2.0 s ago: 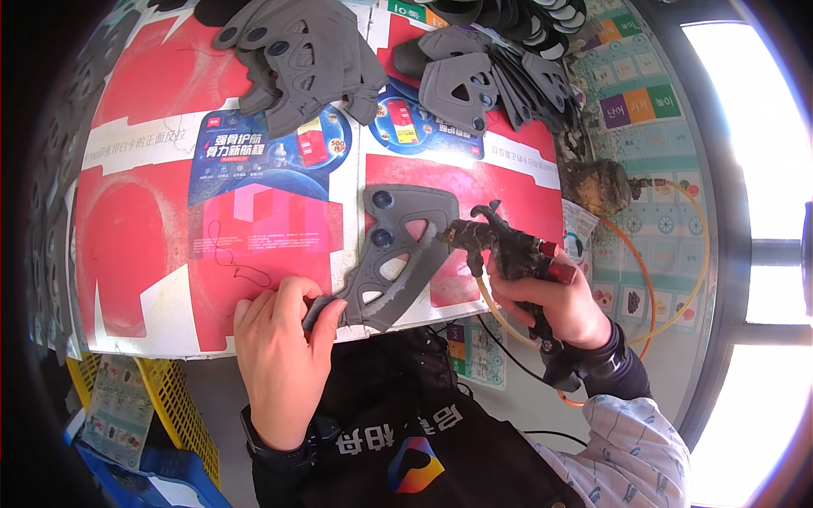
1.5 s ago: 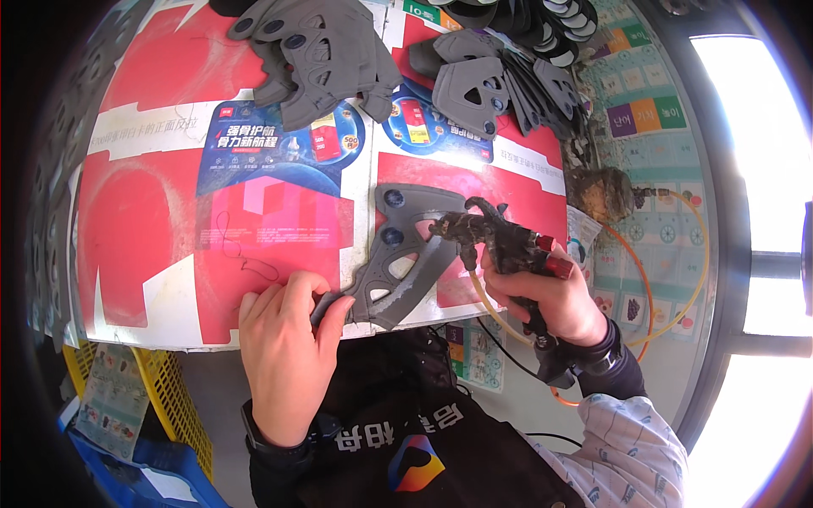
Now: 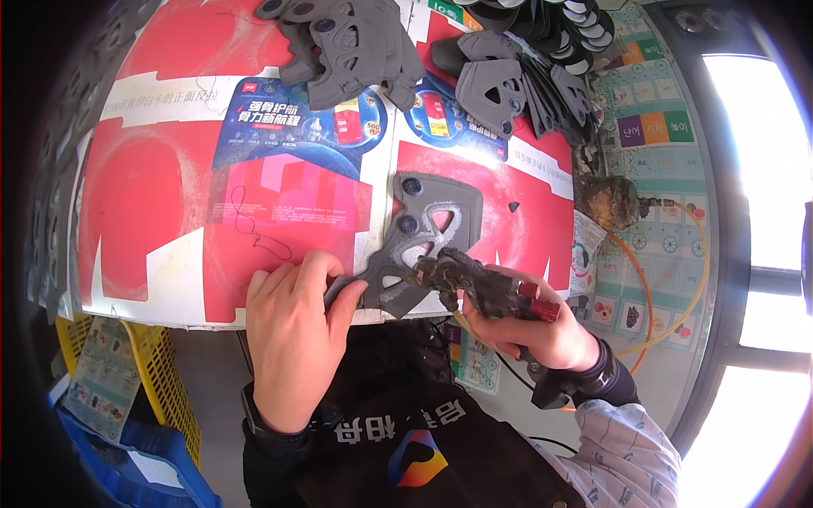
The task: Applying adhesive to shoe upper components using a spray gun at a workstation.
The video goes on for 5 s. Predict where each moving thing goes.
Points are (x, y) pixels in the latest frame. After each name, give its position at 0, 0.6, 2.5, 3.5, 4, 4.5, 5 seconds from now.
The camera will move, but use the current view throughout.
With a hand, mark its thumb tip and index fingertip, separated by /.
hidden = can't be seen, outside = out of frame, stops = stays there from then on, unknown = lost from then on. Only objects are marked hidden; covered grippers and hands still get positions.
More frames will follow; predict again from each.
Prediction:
gray shoe upper panel with cutouts: (419, 239) (422, 238) (469, 306) (341, 289) (311, 274) (290, 252) (291, 233)
black spray gun with red knobs: (489, 287) (477, 295) (525, 249) stops
left hand: (354, 282)/(334, 279) (353, 280)/(333, 281) (354, 505)/(331, 422) (309, 247)/(313, 225) (270, 262)/(274, 220) (244, 250)/(248, 208) (251, 251)/(253, 210)
right hand: (477, 331)/(461, 303) (467, 339)/(452, 308) (546, 267)/(511, 299) (574, 246)/(574, 241) (575, 259)/(579, 253) (586, 243)/(587, 243) (556, 259)/(562, 241)

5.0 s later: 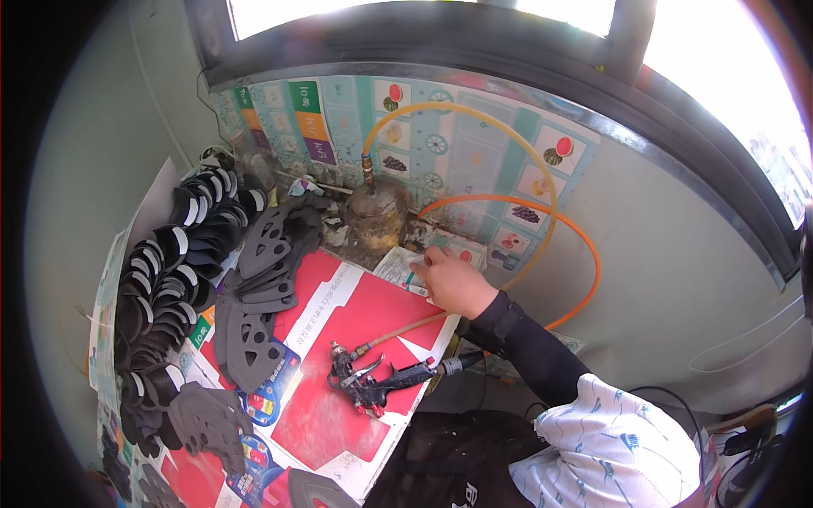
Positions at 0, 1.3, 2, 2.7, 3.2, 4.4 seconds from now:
gray shoe upper panel with cutouts: (318, 493) (353, 494) (350, 504) (359, 500) outside outside
small brownish rubber lump: (419, 260) hidden (324, 485) (325, 476) (333, 397) (424, 216)
left hand: outside/(294, 505) (312, 502)/(324, 484) (319, 498)/(329, 486) (325, 505)/(326, 498) outside outside
right hand: (433, 287)/(418, 271) (345, 472)/(329, 462) (331, 488)/(317, 479) (343, 486)/(331, 472) (344, 402)/(335, 387) (437, 223)/(433, 221)

